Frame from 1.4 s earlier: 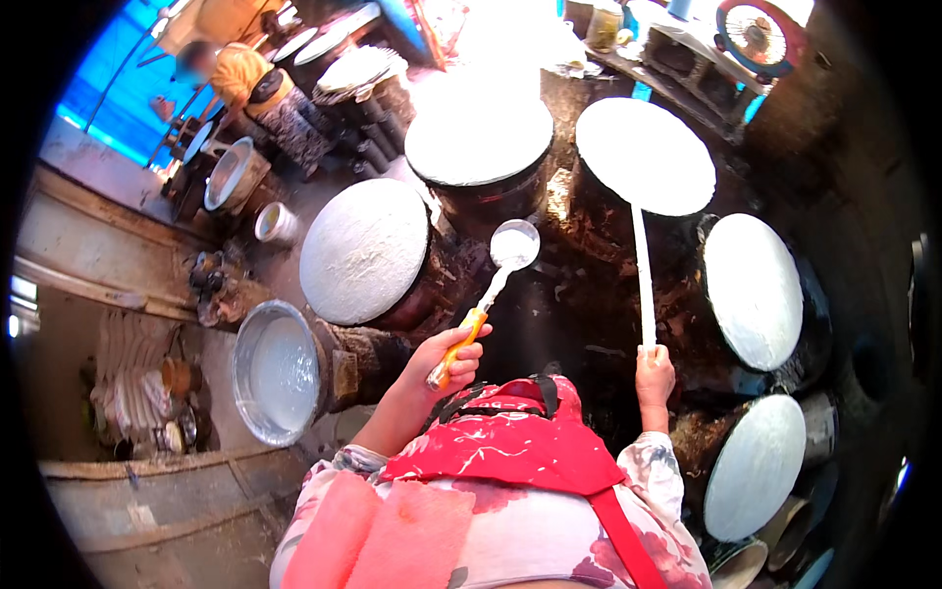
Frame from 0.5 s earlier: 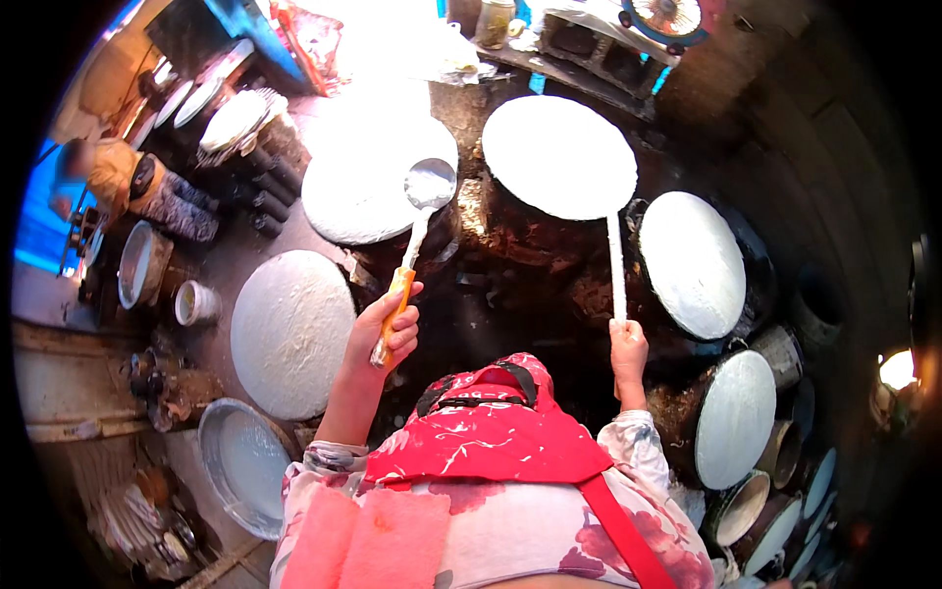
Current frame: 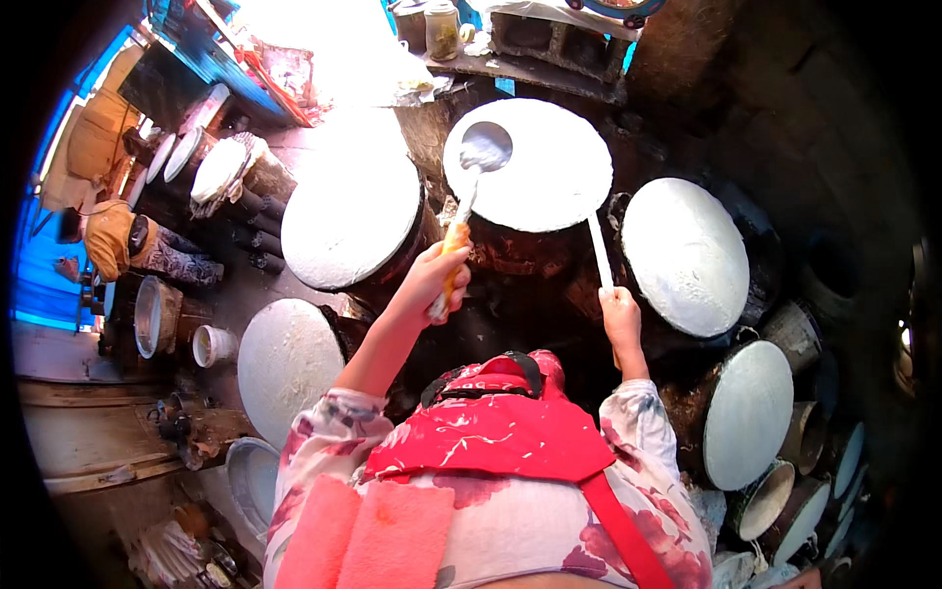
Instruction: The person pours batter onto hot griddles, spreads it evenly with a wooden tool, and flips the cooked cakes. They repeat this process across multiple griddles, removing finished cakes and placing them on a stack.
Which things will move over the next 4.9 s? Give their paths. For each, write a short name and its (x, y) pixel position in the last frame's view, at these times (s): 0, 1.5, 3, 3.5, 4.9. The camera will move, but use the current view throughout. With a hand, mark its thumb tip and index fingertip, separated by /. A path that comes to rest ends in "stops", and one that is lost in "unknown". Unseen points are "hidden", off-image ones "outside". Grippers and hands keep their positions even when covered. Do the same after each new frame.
metal ladle with orange handle: (464, 215) (455, 197) (421, 245) (406, 263) (379, 265)
long wooden spreader: (603, 272) (577, 231) (559, 221) (543, 247) (632, 249)
left hand: (465, 249)/(469, 250) (456, 230)/(474, 223) (415, 284)/(434, 274) (405, 297)/(424, 286) (369, 295)/(393, 283)
right hand: (603, 289)/(608, 296) (573, 247)/(580, 251) (566, 241)/(577, 246) (549, 263)/(558, 271) (631, 282)/(636, 293)

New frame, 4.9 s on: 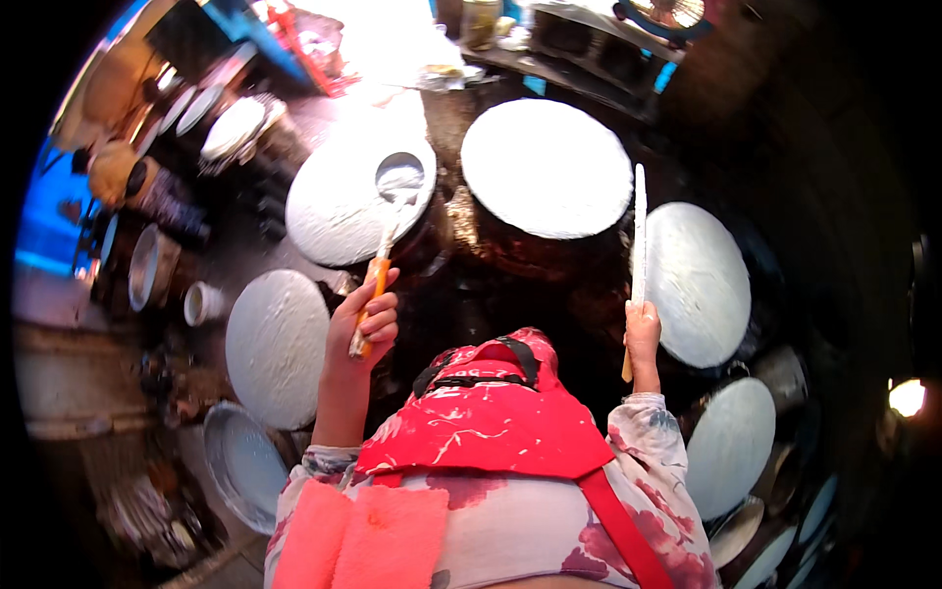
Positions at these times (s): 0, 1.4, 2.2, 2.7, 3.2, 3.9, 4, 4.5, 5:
metal ladle with orange handle: (383, 250) (409, 235) (399, 240) (389, 241) (351, 260) (546, 390) (555, 404) (548, 414) (488, 332)
long wooden spreader: (637, 268) (627, 296) (634, 151) (660, 140) (745, 244) outside (666, 574) (654, 538) (628, 449)
large thin round pancake: (546, 168) (546, 168) (550, 167) (559, 143) (593, 212) outside outside outside outside
left hand: (369, 280)/(395, 270) (392, 264)/(418, 258) (387, 276)/(411, 265) (377, 274)/(401, 264) (337, 289)/(360, 282) (510, 385)/(527, 404) (518, 397)/(534, 416) (517, 405)/(529, 428) (458, 347)/(478, 359)
right hand: (631, 301)/(634, 312) (622, 317)/(628, 330) (619, 182)/(619, 183) (626, 186)/(624, 182) (676, 271)/(676, 267) outside outside (612, 565)/(612, 567) (590, 487)/(586, 493)

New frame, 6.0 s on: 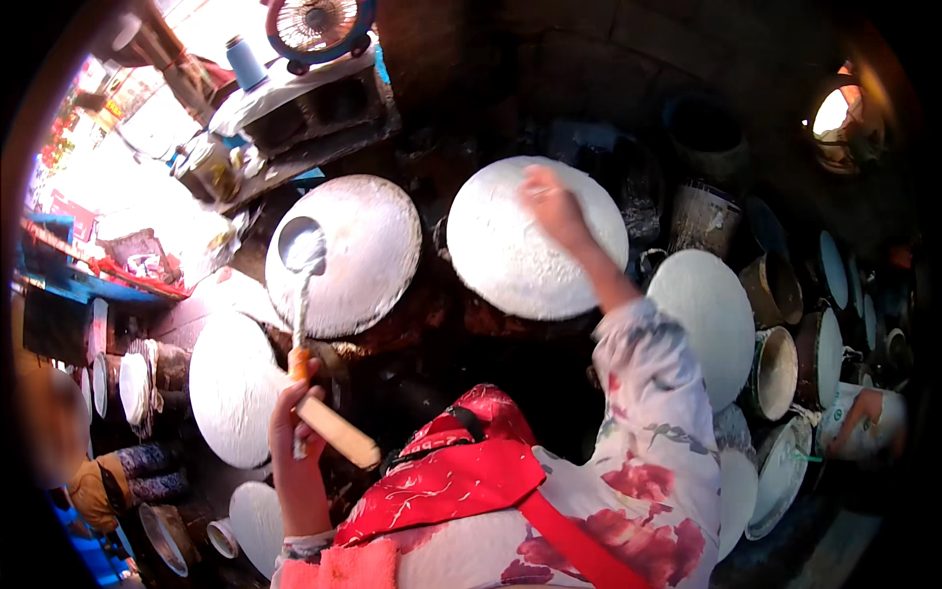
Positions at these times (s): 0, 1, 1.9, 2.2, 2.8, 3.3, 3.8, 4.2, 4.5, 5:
metal ladle with orange handle: (299, 331) (277, 271) (200, 395) (201, 394) (206, 367) (212, 350) (218, 338) (219, 329) (214, 339) (203, 389)
long wooden spreader: (306, 408) (278, 336) (217, 440) (216, 436) (214, 422) (214, 417) (211, 403) (210, 396) (213, 412) (221, 442)
dark greasy wiping rag: hidden (558, 105) (291, 287) (294, 242) (408, 239) (397, 248) (394, 266) (410, 244) (409, 241) (285, 224)
left hand: (298, 385)/(316, 364) (264, 305)/(286, 292) (204, 426)/(216, 410) (203, 422)/(216, 405) (200, 396)/(219, 379) (200, 384)/(222, 366) (202, 372)/(226, 353) (202, 364)/(227, 345) (201, 376)/(224, 357) (206, 422)/(221, 401)
right hand: (519, 217)/(525, 199) (559, 110)/(559, 99) (299, 287)/(291, 291) (300, 249)/(291, 251) (412, 263)/(402, 249) (390, 280)/(395, 260) (395, 293)/(390, 277) (407, 271)/(404, 255) (404, 264)/(403, 244) (284, 231)/(284, 231)

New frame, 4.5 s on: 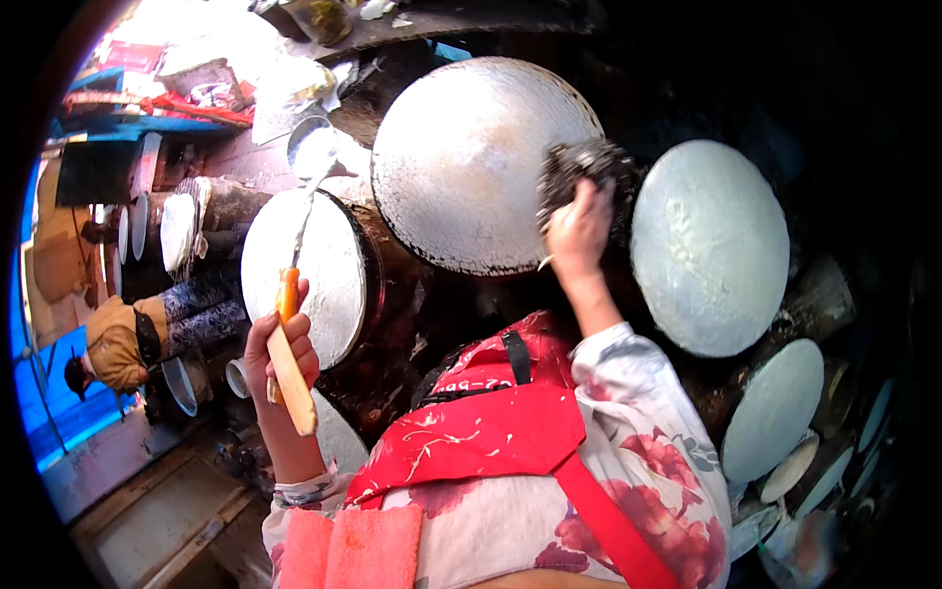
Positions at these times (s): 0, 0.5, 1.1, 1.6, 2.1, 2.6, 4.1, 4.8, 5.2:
metal ladle with orange handle: (294, 256) (268, 317) (244, 336) (256, 380) (247, 365) (264, 333) (498, 159) (386, 286) (370, 302)
long wooden spreader: (284, 364) (290, 397) (271, 375) (287, 441) (271, 424) (273, 396) (474, 274) (411, 400) (393, 410)
dark greasy wiping rag: (586, 180) (413, 87) (436, 240) (395, 118) (390, 171) (588, 109) (793, 209) hidden hidden
small brown scrubbing block: hidden hidden hidden hidden hidden hidden hidden (616, 46) (665, 9)
left hand: (270, 314)/(306, 281) (271, 369)/(293, 334) (257, 368)/(268, 340) (268, 427)/(282, 393) (255, 414)/(268, 384) (261, 382)/(281, 352) (463, 219)/(504, 199) (392, 369)/(411, 320) (374, 383)/(394, 334)
right hand: (569, 203)/(578, 181) (411, 97)/(408, 95) (459, 268)/(439, 261) (405, 127)/(394, 124) (391, 185)/(380, 180) (578, 121)/(584, 100) (790, 204)/(796, 199) (620, 71)/(611, 45) (658, 8)/outside

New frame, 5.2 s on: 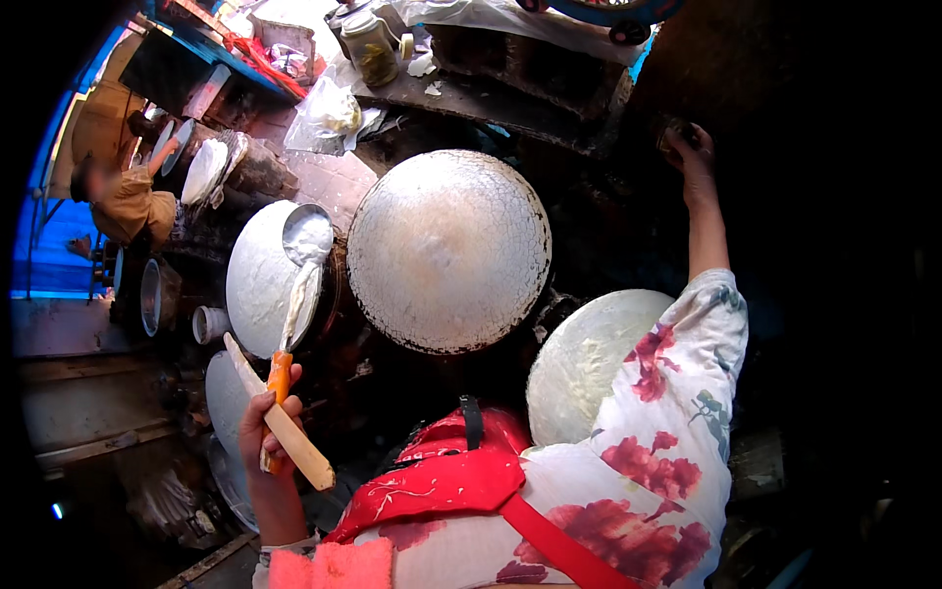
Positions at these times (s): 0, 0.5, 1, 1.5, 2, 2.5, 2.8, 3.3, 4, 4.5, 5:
metal ladle with orange handle: (286, 339) (282, 345) (285, 340) (263, 374) (254, 428) (244, 436) (240, 437) (245, 415) (263, 330) (281, 293) (287, 286)
long wooden spreader: (274, 415) (274, 420) (280, 413) (267, 445) (271, 490) (255, 484) (248, 478) (244, 458) (251, 395) (259, 359) (264, 358)
small brown scrubbing block: (676, 137) (671, 154) (634, 187) (507, 152) (347, 205) (414, 351) (517, 351) (528, 319) (451, 141) (570, 163) (637, 171)
left hand: (267, 393)/(295, 366) (264, 398)/(293, 369) (269, 392)/(297, 364) (258, 429)/(279, 399) (260, 476)/(273, 449) (245, 473)/(260, 452) (238, 468)/(254, 451) (237, 447)/(257, 430) (246, 381)/(272, 358) (256, 342)/(287, 322) (260, 338)/(292, 317)
right hand: (665, 135)/(680, 123) (667, 151)/(679, 144) (634, 186)/(640, 170) (499, 145)/(517, 132) (350, 213)/(350, 201) (426, 372)/(403, 361) (513, 363)/(510, 348) (517, 319)/(557, 319) (435, 141)/(450, 130) (570, 163)/(582, 142) (625, 177)/(643, 161)

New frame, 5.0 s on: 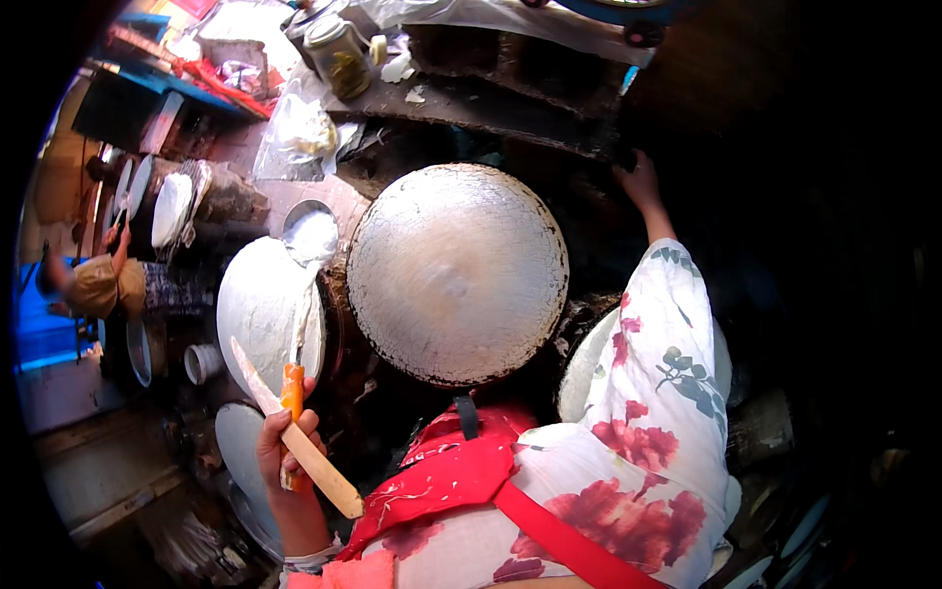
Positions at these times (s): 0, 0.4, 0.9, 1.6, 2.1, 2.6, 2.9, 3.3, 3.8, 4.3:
metal ladle with orange handle: (296, 350) (263, 401) (234, 474) (241, 541) (247, 543) (261, 552) (262, 554) (253, 530) (319, 510) (363, 517)
long wooden spreader: (291, 433) (285, 475) (262, 510) (266, 566) (273, 569) (288, 578) (290, 582) (281, 564) (315, 541) (327, 531)
large thin round pancake: (269, 320) (269, 320) (269, 320) (269, 320) (270, 326) (234, 317) (225, 216) (388, 379) outside outside
left hand: (282, 413)/(308, 381) (265, 453)/(286, 418) (244, 502)/(252, 480) (255, 561)/(255, 544) (260, 564)/(260, 546) (275, 573)/(274, 554) (275, 575)/(275, 556) (264, 555)/(269, 534) (305, 534)/(323, 514) (331, 530)/(356, 517)
right hand: (614, 166)/(629, 148) (614, 173)/(616, 150) (377, 349)/(376, 340) (329, 369)/(310, 360) (302, 359)/(298, 356) (223, 346)/(225, 340) (201, 231)/(199, 223) (361, 438)/(351, 383) outside outside

